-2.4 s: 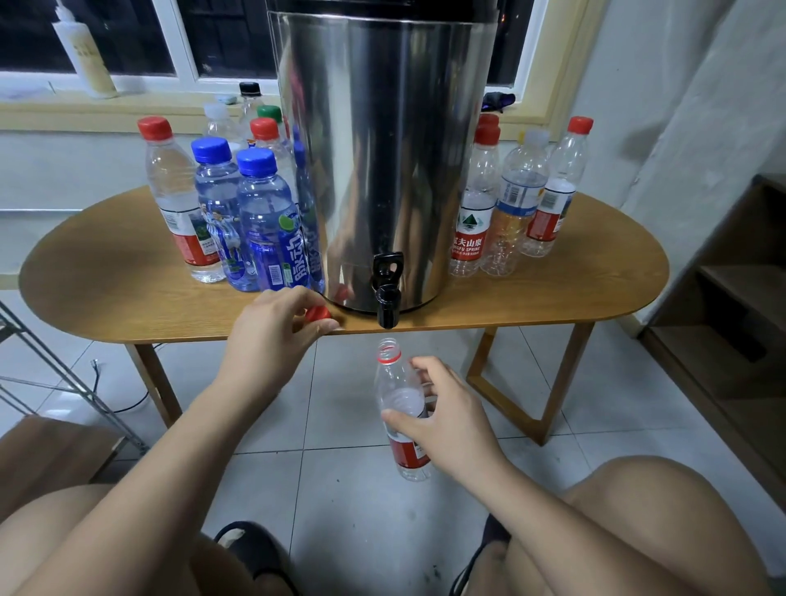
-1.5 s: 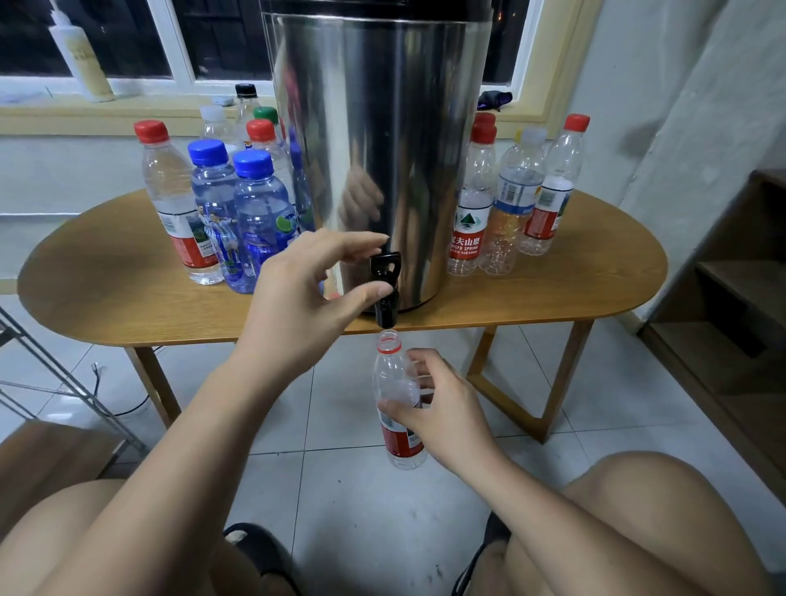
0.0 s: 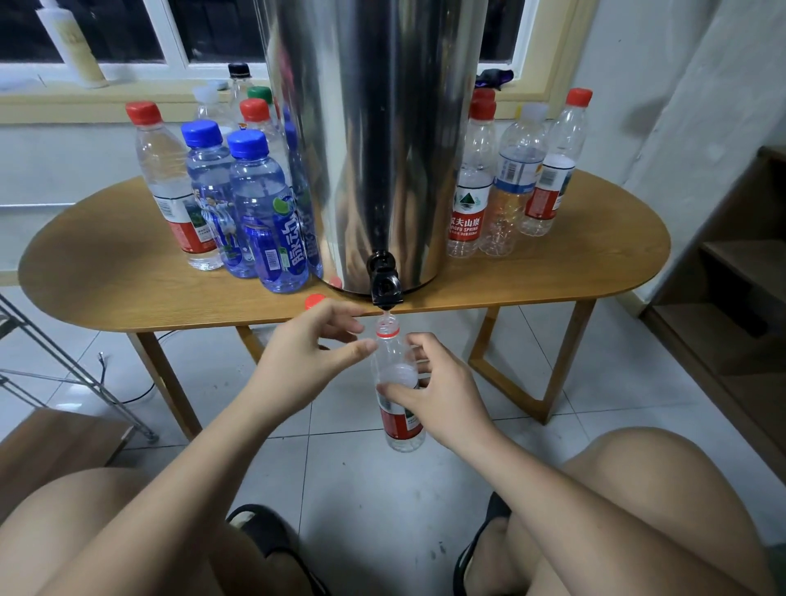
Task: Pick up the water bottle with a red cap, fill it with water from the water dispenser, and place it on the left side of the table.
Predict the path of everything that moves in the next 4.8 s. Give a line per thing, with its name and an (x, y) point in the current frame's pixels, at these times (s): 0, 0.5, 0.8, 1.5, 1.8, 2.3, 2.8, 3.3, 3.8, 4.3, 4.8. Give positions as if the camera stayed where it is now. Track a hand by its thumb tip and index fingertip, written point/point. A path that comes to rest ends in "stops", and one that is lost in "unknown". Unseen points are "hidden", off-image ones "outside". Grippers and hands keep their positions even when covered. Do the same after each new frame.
left hand: (377, 343)/(364, 312) (394, 362)/(384, 335) (391, 367)/(383, 338) (391, 367)/(384, 336) (391, 365)/(386, 336) (391, 364)/(386, 337) (391, 363)/(388, 338) (386, 359)/(382, 338) stops

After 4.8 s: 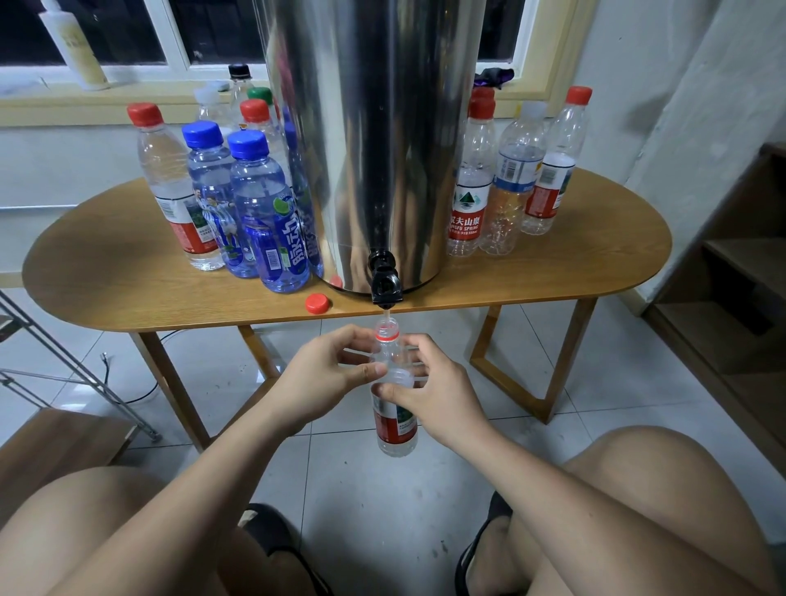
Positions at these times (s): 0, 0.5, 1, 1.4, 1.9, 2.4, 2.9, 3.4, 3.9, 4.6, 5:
left hand: (385, 362)/(384, 340) (385, 361)/(384, 340) (385, 363)/(384, 342) (385, 362)/(384, 342) (385, 363)/(384, 341) (385, 363)/(384, 342) (386, 362)/(383, 340) (364, 318)/(362, 292) (372, 282)/(371, 247) (391, 306)/(385, 257) (390, 307)/(387, 259)

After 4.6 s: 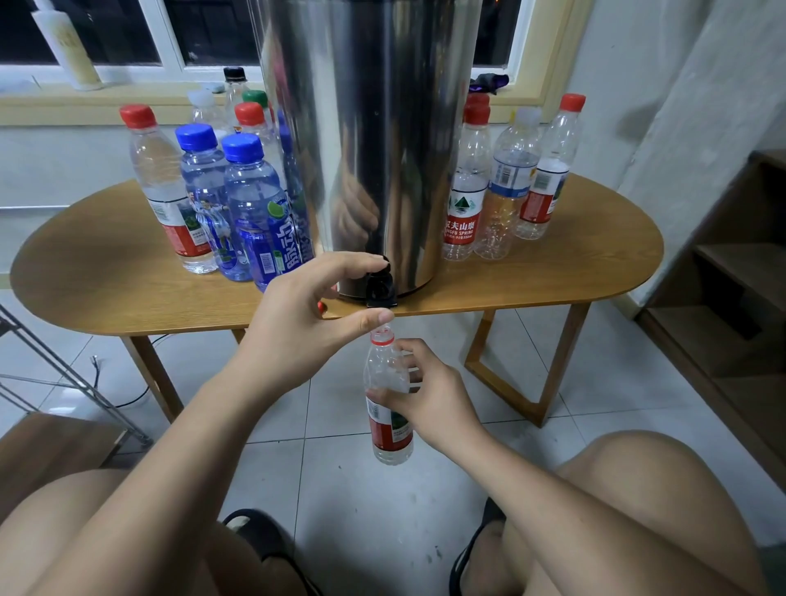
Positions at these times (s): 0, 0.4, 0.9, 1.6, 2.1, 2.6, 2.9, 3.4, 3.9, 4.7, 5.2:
clear bottle with red label: (388, 394) (388, 394) (388, 394) (388, 394) (388, 393) (389, 393) (388, 391) (389, 391) (388, 392) (381, 412) (378, 421)
red bottle cap: (321, 307) (321, 307) (321, 307) (321, 307) (321, 307) (321, 307) (321, 307) (321, 307) (321, 307) (355, 340) (356, 355)
black dispenser tap lever: (381, 292) (381, 292) (380, 292) (380, 291) (380, 290) (380, 288) (379, 284) (378, 249) stops
left hand: (385, 311)/(380, 262) (384, 312)/(381, 264) (383, 312)/(380, 264) (383, 311)/(380, 266) (383, 309)/(380, 264) (383, 308)/(380, 264) (382, 304)/(381, 264) (364, 261)/(370, 254) (321, 299)/(317, 283) (363, 349)/(363, 327) (377, 377)/(357, 351)
right hand: (369, 386)/(395, 340) (370, 385)/(394, 340) (371, 386)/(395, 341) (371, 385)/(393, 340) (371, 385)/(393, 339) (370, 385)/(393, 340) (370, 384)/(394, 338) (371, 385)/(393, 338) (369, 387)/(391, 343) (358, 408)/(378, 357) (354, 423)/(373, 369)

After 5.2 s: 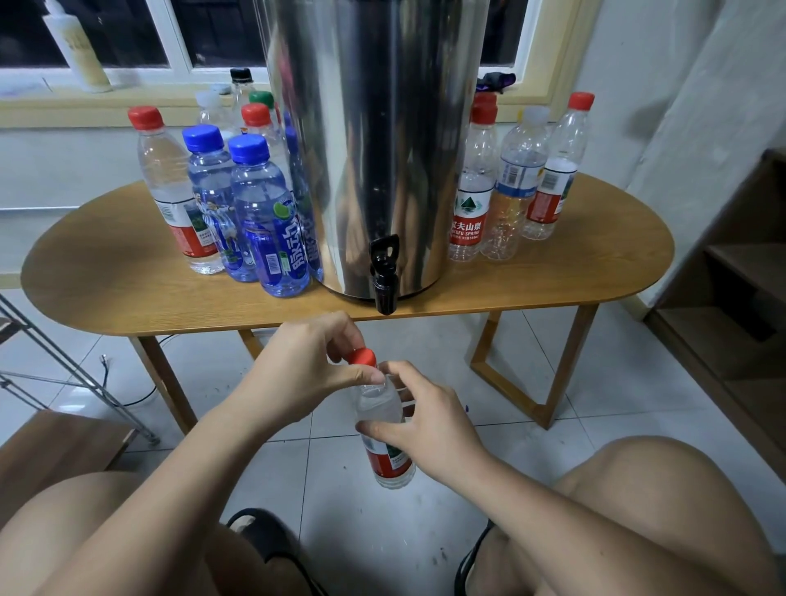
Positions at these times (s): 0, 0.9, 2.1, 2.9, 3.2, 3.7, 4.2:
clear bottle with red label: (383, 423) (386, 419) (404, 388) (269, 270) (197, 238) (169, 213) (165, 211)
red bottle cap: (362, 359) (367, 364) (412, 320) (236, 186) (153, 155) (122, 132) (118, 131)
left hand: (383, 379)/(363, 353) (371, 373)/(390, 346) (410, 420)/(400, 359) (294, 317)/(276, 264) (231, 265)/(191, 232) (201, 243)/(151, 222) (218, 273)/(187, 269)
right hand: (360, 425)/(378, 370) (362, 421)/(379, 367) (387, 385)/(408, 331) (396, 372)/(411, 339) (397, 372)/(409, 341) (424, 339)/(433, 317) (494, 251)/(511, 239)

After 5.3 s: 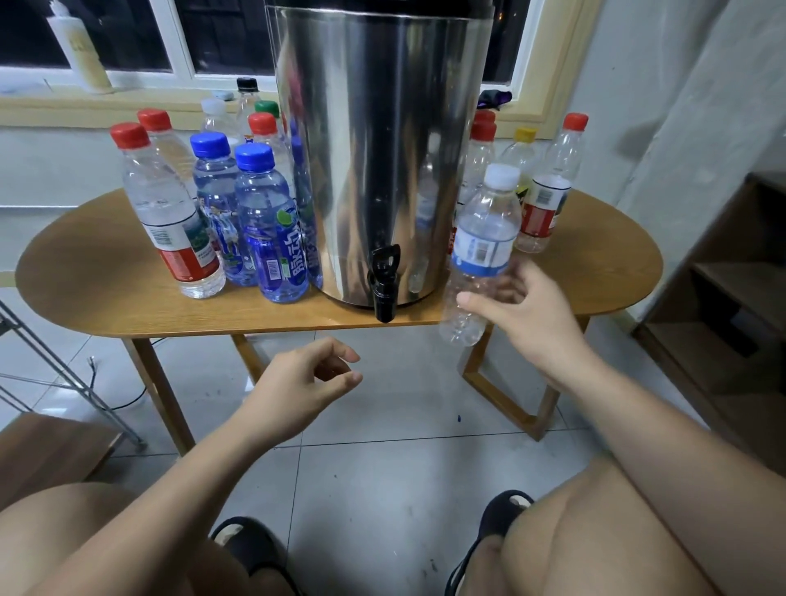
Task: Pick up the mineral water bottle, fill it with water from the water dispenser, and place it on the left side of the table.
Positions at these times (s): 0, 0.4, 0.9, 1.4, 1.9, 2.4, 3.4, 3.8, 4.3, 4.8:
clear bottle with blue and white label: (480, 256) (403, 371) (368, 422) (394, 440) (400, 429) (393, 431) (394, 416) (397, 398) stops
white bottle cap: (501, 177) (409, 298) (353, 353) (365, 373) (364, 371) (353, 359) hidden hidden hidden (309, 315)
black dispenser tap lever: (386, 259) (386, 259) (386, 259) (386, 259) (386, 259) (386, 259) (386, 259) (386, 259) (385, 286) (385, 303)
left hand: (358, 376)/(354, 364) (355, 360)/(354, 352) (356, 356)/(365, 339) (368, 374)/(376, 361) (377, 387)/(378, 347) (369, 365)/(358, 356) (339, 293)/(330, 276) (384, 276)/(391, 243) (369, 298)/(382, 286) (362, 313)/(361, 285)
right hand: (459, 300)/(481, 268) (391, 413)/(410, 377) (357, 447)/(379, 392) (372, 437)/(385, 380) (372, 435)/(389, 373) (367, 436)/(383, 374) (373, 409)/(395, 362) (379, 393)/(401, 349) stops

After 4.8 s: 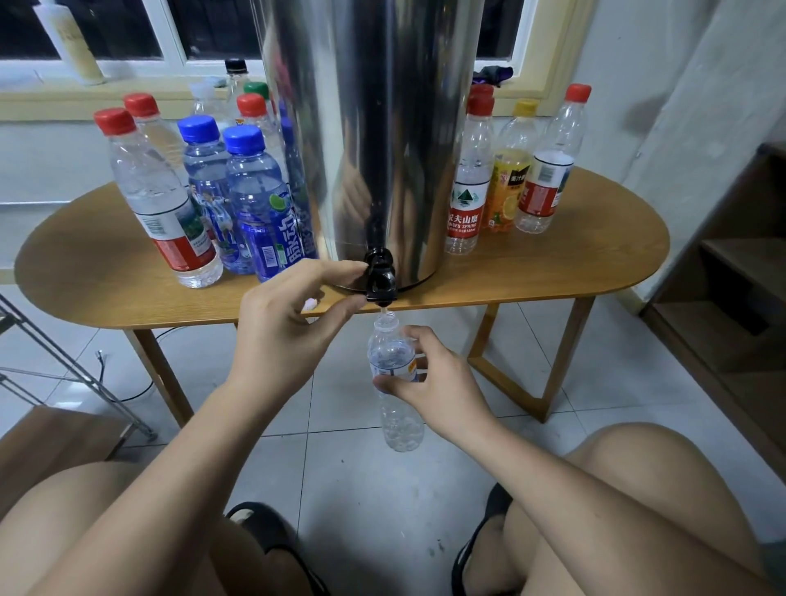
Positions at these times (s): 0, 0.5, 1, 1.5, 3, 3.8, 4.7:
left hand: (359, 296)/(356, 268) (390, 351)/(375, 319) (389, 350)/(380, 322) (387, 349)/(379, 323) (388, 352)/(380, 328) stops

